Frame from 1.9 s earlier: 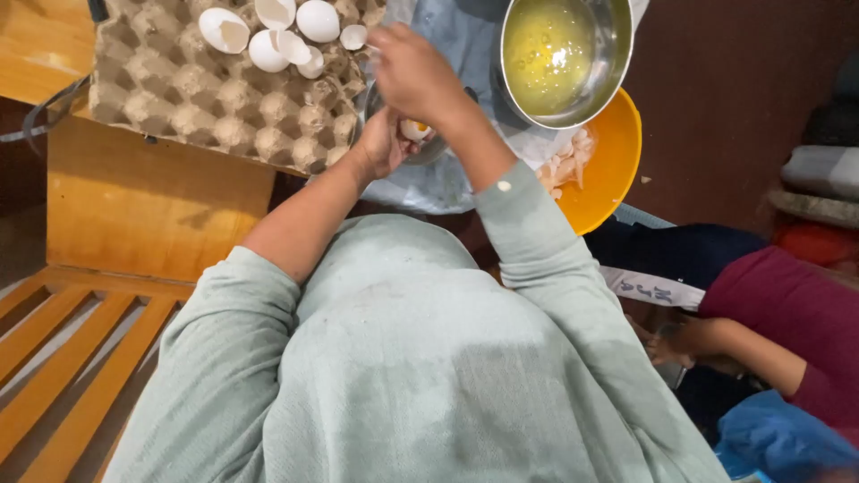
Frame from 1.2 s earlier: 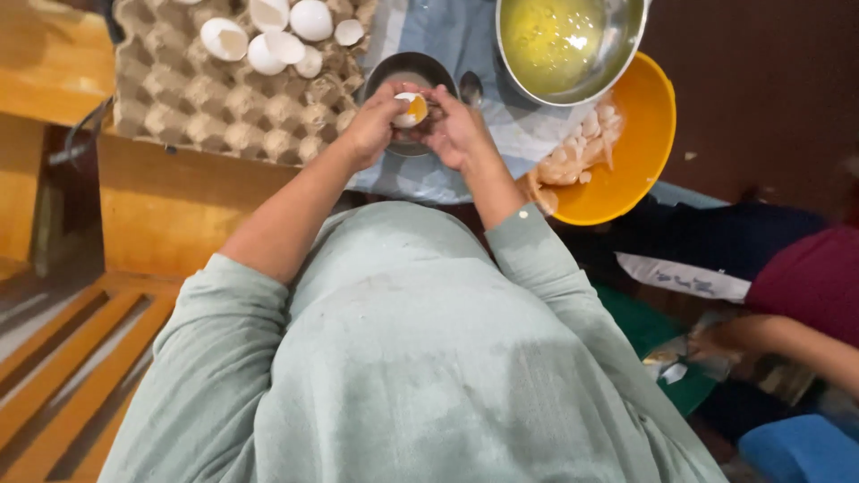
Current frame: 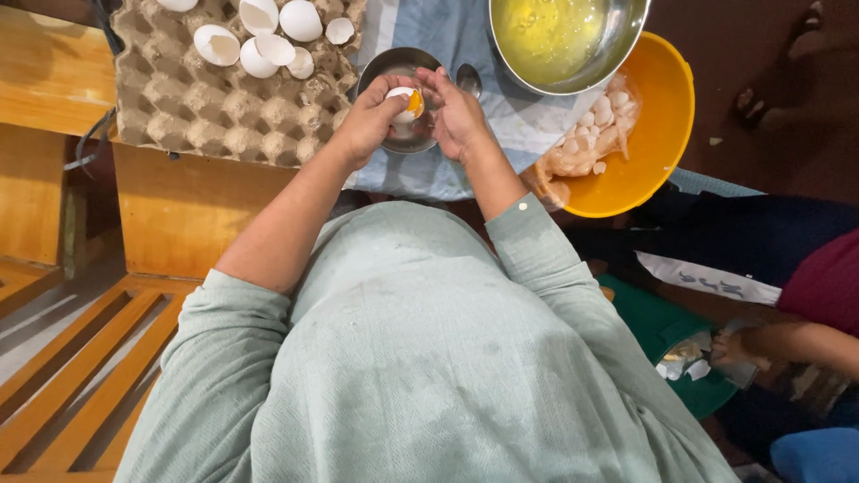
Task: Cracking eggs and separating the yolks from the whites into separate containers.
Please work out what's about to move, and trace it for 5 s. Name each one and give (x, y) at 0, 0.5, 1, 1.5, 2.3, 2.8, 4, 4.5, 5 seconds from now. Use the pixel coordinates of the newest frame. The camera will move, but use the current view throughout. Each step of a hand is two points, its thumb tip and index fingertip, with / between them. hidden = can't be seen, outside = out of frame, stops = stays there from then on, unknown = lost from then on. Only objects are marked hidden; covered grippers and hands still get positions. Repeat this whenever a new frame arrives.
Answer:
white egg (opened shell): (404, 103) (409, 102) (420, 95) (408, 82) (430, 96) (428, 78) (295, 101) stops
egg yolk: (415, 102) (422, 107) (424, 101) (426, 97) (427, 103) (428, 107) (396, 106) (413, 104) (420, 101)
left hand: (406, 98)/(413, 88) (415, 104)/(422, 85) (434, 104)/(428, 74) (422, 84)/(412, 62) (416, 110)/(448, 73) (421, 98)/(449, 67) (387, 74)/(405, 85) (406, 68)/(424, 82) (412, 63)/(435, 75)
right hand: (440, 66)/(415, 72) (435, 70)/(407, 79) (435, 63)/(415, 74) (435, 67)/(419, 77) (427, 82)/(412, 77) (429, 81)/(414, 85) (462, 43)/(431, 57) (426, 68)/(418, 83) (432, 77)/(429, 86)

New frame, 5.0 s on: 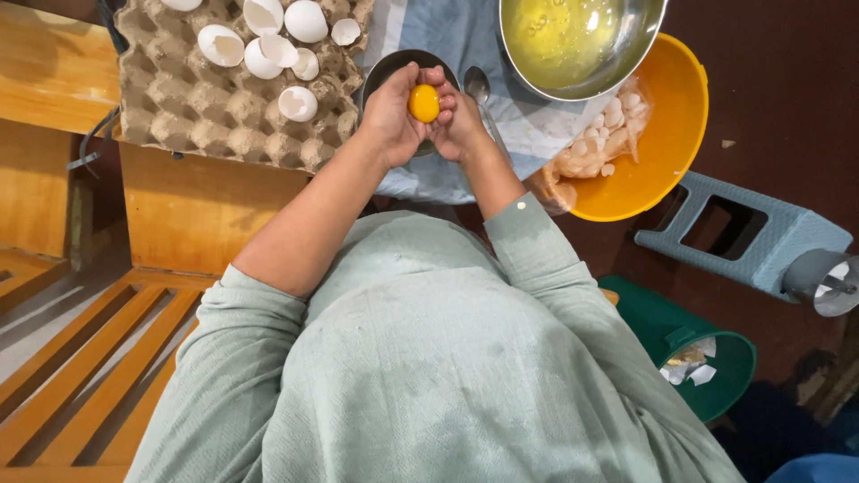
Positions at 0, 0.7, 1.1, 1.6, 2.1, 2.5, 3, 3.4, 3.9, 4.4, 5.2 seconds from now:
egg yolk: (424, 103) (417, 97) (413, 104) (425, 113) (433, 108) (429, 105) (427, 103) (424, 108) (410, 116) (400, 122) (403, 81)
left hand: (417, 65)/(440, 77) (405, 57)/(431, 68) (403, 67)/(427, 75) (414, 79)/(434, 80) (387, 80)/(400, 76) (384, 79)/(406, 94) (387, 81)/(409, 93) (388, 75)/(399, 99) (401, 79)/(423, 90) (389, 88)/(412, 99) (387, 41)/(414, 53)
right hand: (438, 78)/(434, 87) (438, 71)/(423, 76) (445, 70)/(421, 90) (434, 72)/(415, 82) (441, 71)/(421, 86) (437, 62)/(417, 80) (435, 64)/(413, 80) (429, 67)/(405, 86) (446, 59)/(419, 70) (441, 68)/(414, 73) (385, 164)/(387, 114)

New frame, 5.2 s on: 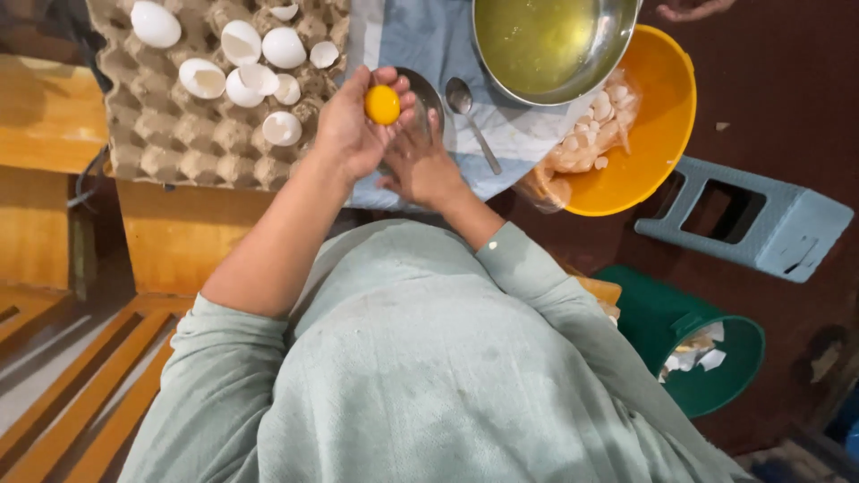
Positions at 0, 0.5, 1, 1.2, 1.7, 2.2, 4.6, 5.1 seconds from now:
small steel bowl: (397, 117) (397, 117) (397, 117) (397, 117) (410, 123) (481, 78) (379, 101) (387, 116)
right hand: (374, 182)/(371, 133) (387, 177)/(369, 145) (384, 163)/(373, 151) (390, 166)/(378, 157) (415, 171)/(409, 170) (481, 124)/(479, 133) (390, 148)/(391, 154) (419, 153)/(425, 138)

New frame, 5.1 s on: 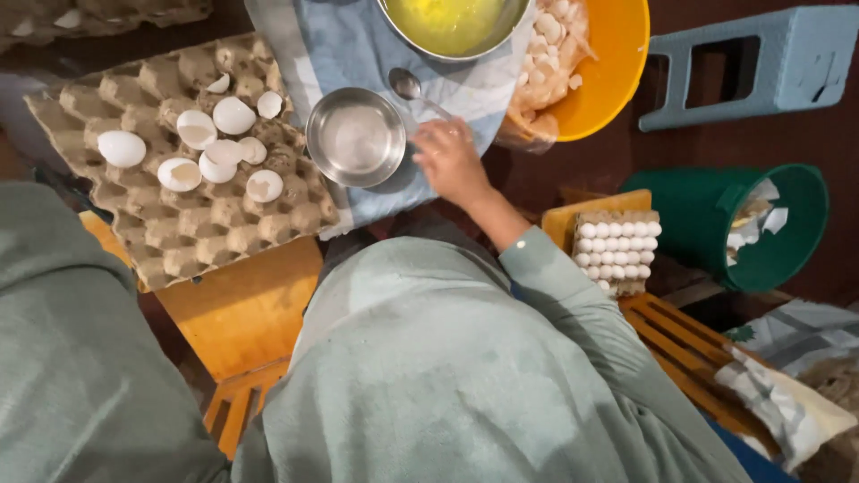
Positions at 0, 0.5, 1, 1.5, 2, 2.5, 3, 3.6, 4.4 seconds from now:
metal spoon: (421, 98) (433, 93) (428, 98) (422, 140) (389, 133) (423, 78) stops
right hand: (410, 155)/(409, 139) (457, 119)/(460, 97) (456, 114)/(459, 104) (451, 148)/(431, 127) (433, 152)/(414, 136) (441, 105)/(433, 78) (375, 131)/(375, 118) (379, 122)/(379, 112) (382, 95)/(381, 100)

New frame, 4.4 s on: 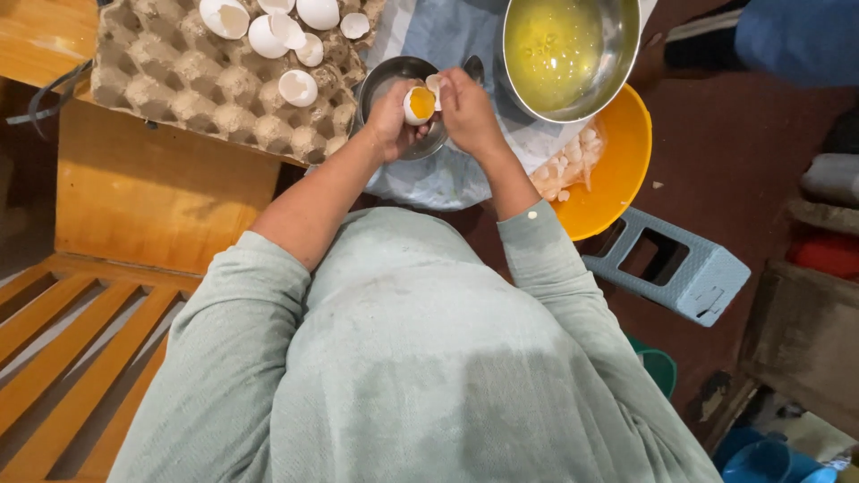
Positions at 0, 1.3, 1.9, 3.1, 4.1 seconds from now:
white egg (opened shell): (419, 105) (413, 112) (417, 109) (423, 97) (354, 39)
egg yolk: (421, 102) (417, 111) (421, 109) (428, 114) (428, 118)
small eggshell cap: (435, 90) (361, 29) stops
left hand: (417, 82)/(432, 99) (407, 91)/(422, 99) (405, 80)/(411, 99) (437, 86)/(428, 85) (372, 44)/(357, 23)
right hand: (443, 80)/(436, 85) (435, 81)/(413, 89) (426, 81)/(402, 80) (433, 82)/(423, 88) (430, 86)/(422, 99)

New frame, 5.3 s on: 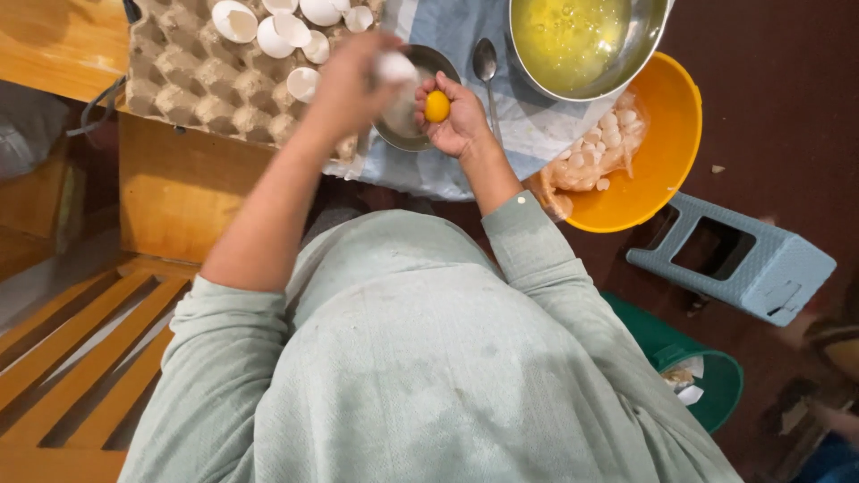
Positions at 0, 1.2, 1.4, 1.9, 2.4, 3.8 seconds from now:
white egg (opened shell): (395, 68) (293, 16) stops
egg yolk: (436, 106) (405, 111) (406, 109) (406, 94) hidden (411, 100)
left hand: (406, 79)/(401, 47) (393, 76)/(415, 91) (392, 73)/(415, 88) (394, 59)/(418, 70) (437, 69)/(448, 64) (395, 64)/(420, 72)
right hand: (438, 73)/(430, 85) (450, 45)/(423, 56) (438, 51)/(412, 54) (433, 64)/(408, 69) (442, 62)/(421, 70) (452, 44)/(418, 55)

